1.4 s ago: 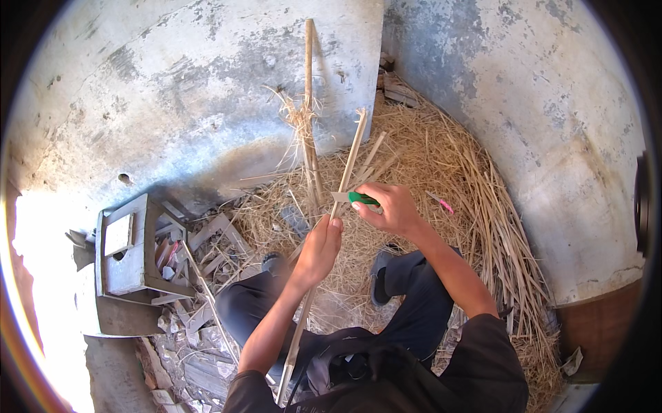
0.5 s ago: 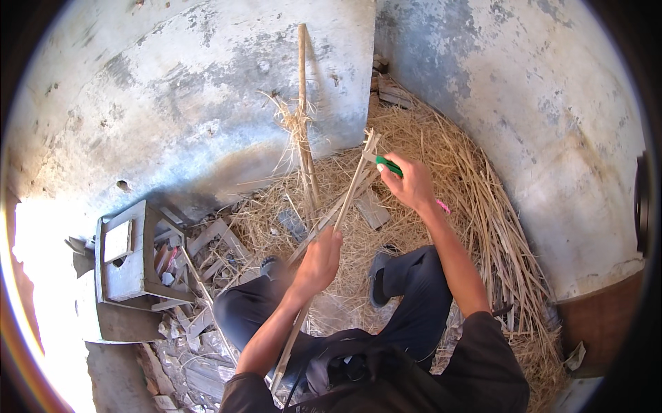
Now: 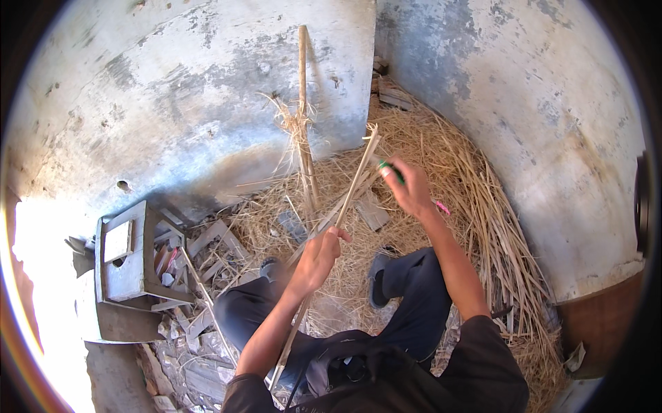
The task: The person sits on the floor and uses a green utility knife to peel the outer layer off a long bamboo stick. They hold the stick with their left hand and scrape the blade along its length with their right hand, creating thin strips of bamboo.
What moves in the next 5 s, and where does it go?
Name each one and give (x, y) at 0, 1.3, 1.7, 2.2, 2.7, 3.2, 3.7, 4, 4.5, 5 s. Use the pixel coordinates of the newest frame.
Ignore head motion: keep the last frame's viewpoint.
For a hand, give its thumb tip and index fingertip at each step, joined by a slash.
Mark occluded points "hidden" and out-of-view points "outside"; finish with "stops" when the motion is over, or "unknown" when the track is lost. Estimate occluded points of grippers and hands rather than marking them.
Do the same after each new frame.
green utility knife: (390, 169) (357, 195) (371, 177) (381, 164) (400, 156) (355, 199) (355, 195) (377, 174) (378, 175) (395, 157)
left hand: (333, 228)/(342, 243) (327, 225)/(330, 245) (330, 227)/(330, 246) (333, 231)/(330, 247) (336, 229)/(341, 246) (320, 220)/(336, 243) (321, 219)/(329, 248) (325, 226)/(332, 252) (330, 227)/(335, 253) (334, 232)/(334, 256)
right hand: (382, 171)/(382, 171) (356, 201)/(358, 194) (364, 185)/(368, 179) (377, 167)/(379, 167) (398, 158)/(394, 158) (352, 205)/(353, 197) (353, 200)/(357, 194) (370, 177)/(375, 171) (372, 179)/(376, 173) (387, 161)/(392, 157)

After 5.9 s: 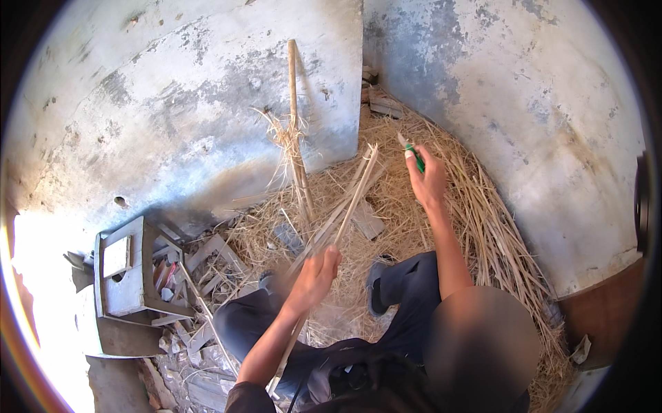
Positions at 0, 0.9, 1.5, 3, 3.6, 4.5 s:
long flat bamboo strip: (324, 268) (311, 265) (310, 265) (312, 265) (312, 267) (322, 266)
green utility knife: (413, 154) (342, 216) (344, 211) (344, 218) (352, 201) (387, 168)
left hand: (332, 246)/(335, 265) (319, 235)/(323, 254) (318, 233)/(323, 256) (325, 239)/(320, 249) (326, 247)/(323, 250) (335, 245)/(333, 260)
right hand: (407, 152)/(407, 156) (340, 223)/(344, 214) (341, 219)/(345, 210) (342, 224)/(344, 217) (349, 206)/(353, 201) (385, 165)/(382, 176)

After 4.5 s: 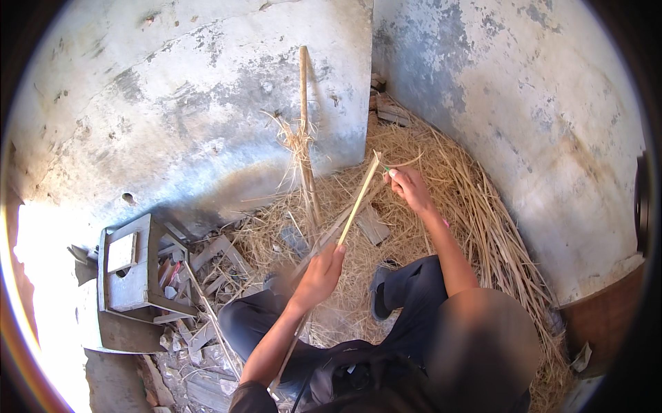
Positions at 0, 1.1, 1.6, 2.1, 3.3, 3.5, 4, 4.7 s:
green utility knife: (392, 172) (385, 174) (357, 210) (353, 212) (386, 175) (389, 173) (393, 173) (354, 213)
left hand: (341, 246)/(339, 262) (334, 240)/(341, 263) (323, 235)/(332, 259) (323, 235)/(326, 260) (335, 246)/(334, 261) (336, 246)/(335, 262) (331, 241)/(340, 262) (326, 237)/(332, 252)
right hand: (391, 169)/(387, 181) (389, 175)/(380, 183) (353, 217)/(357, 209) (351, 219)/(353, 211) (380, 178)/(385, 174) (384, 173)/(387, 172) (389, 173)/(384, 178) (352, 221)/(353, 211)

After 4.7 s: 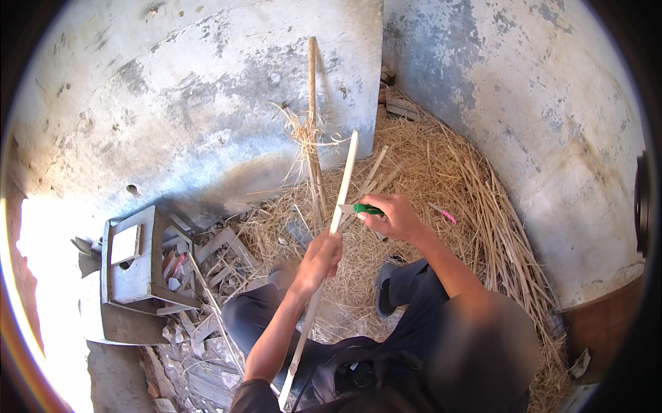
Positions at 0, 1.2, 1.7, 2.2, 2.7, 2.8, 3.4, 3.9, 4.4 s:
long flat bamboo strip: (323, 264) (329, 266) (331, 263) (324, 265) (325, 266) (326, 266) (330, 267) (343, 274) (338, 268)
green utility knife: (363, 209) (381, 187) (394, 183) (360, 213) (360, 211) (360, 211) (382, 182) (439, 149) (391, 181)
left hand: (334, 233)/(340, 248) (345, 243)/(340, 253) (343, 237)/(341, 250) (337, 236)/(334, 244) (337, 235)/(336, 244) (337, 235)/(337, 245) (341, 239)/(340, 249) (357, 251)/(354, 262) (356, 243)/(350, 251)
right hand: (361, 216)/(362, 206) (374, 193)/(376, 189) (387, 186)/(387, 186) (357, 220)/(359, 211) (357, 218)/(361, 210) (357, 218)/(360, 209) (372, 191)/(376, 188) (429, 149)/(428, 153) (379, 184)/(373, 188)

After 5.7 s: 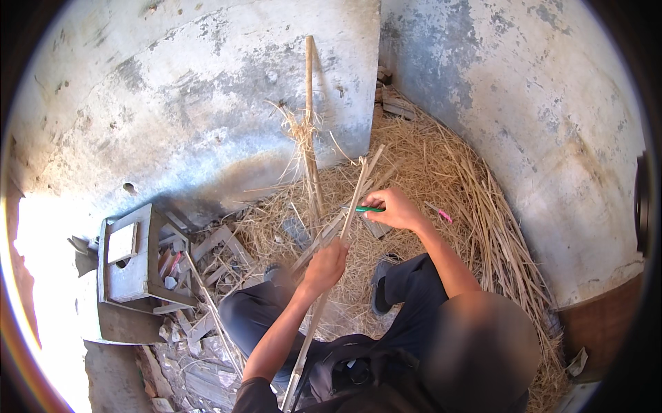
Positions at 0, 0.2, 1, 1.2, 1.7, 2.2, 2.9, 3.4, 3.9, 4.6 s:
long flat bamboo strip: (330, 277) (327, 278) (319, 269) (322, 268) (337, 270) (325, 253) (319, 252) (320, 258) (325, 254) (326, 255)
green utility knife: (367, 209) (368, 208) (389, 221) (382, 188) (382, 190) (372, 193) (349, 215) (363, 196) stops
left hand: (346, 245)/(340, 251) (341, 245)/(332, 249) (332, 233)/(332, 245) (334, 236)/(336, 244) (353, 248)/(359, 255) (336, 236)/(344, 242) (330, 230)/(331, 239) (333, 237)/(330, 243) (332, 229)/(339, 238) (336, 232)/(336, 244)
right hand: (366, 216)/(365, 207) (369, 215)/(369, 207) (386, 224)/(390, 214) (375, 196)/(381, 192) (363, 188)/(360, 190) (366, 195)/(364, 191) (346, 222)/(347, 210) (357, 203)/(360, 192) stops

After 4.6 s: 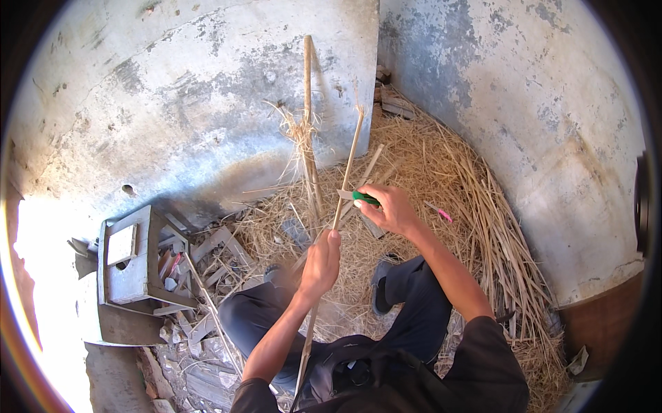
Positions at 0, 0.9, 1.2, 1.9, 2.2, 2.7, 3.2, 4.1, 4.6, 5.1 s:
long flat bamboo strip: (326, 256) (325, 258) (326, 259) (329, 258) (324, 260) (340, 266) (331, 259) (317, 258) (317, 259) (327, 261)
green utility knife: (361, 197) (361, 197) (362, 196) (374, 181) (373, 180) (412, 157) (394, 173) (350, 215) (350, 213) (383, 175)
left hand: (335, 233)/(335, 245) (337, 242)/(336, 245) (336, 238)/(333, 244) (338, 239)/(334, 245) (337, 241)/(333, 246) (351, 248)/(346, 258) (346, 240)/(341, 249) (332, 235)/(326, 241) (330, 240)/(328, 239) (336, 248)/(333, 250)
right hand: (357, 203)/(359, 192) (358, 205)/(360, 195) (359, 204)/(361, 195) (366, 193)/(367, 185) (367, 185)/(369, 177) (403, 156)/(406, 156) (392, 171)/(387, 176) (347, 221)/(348, 212) (347, 219)/(349, 211) (373, 182)/(373, 181)

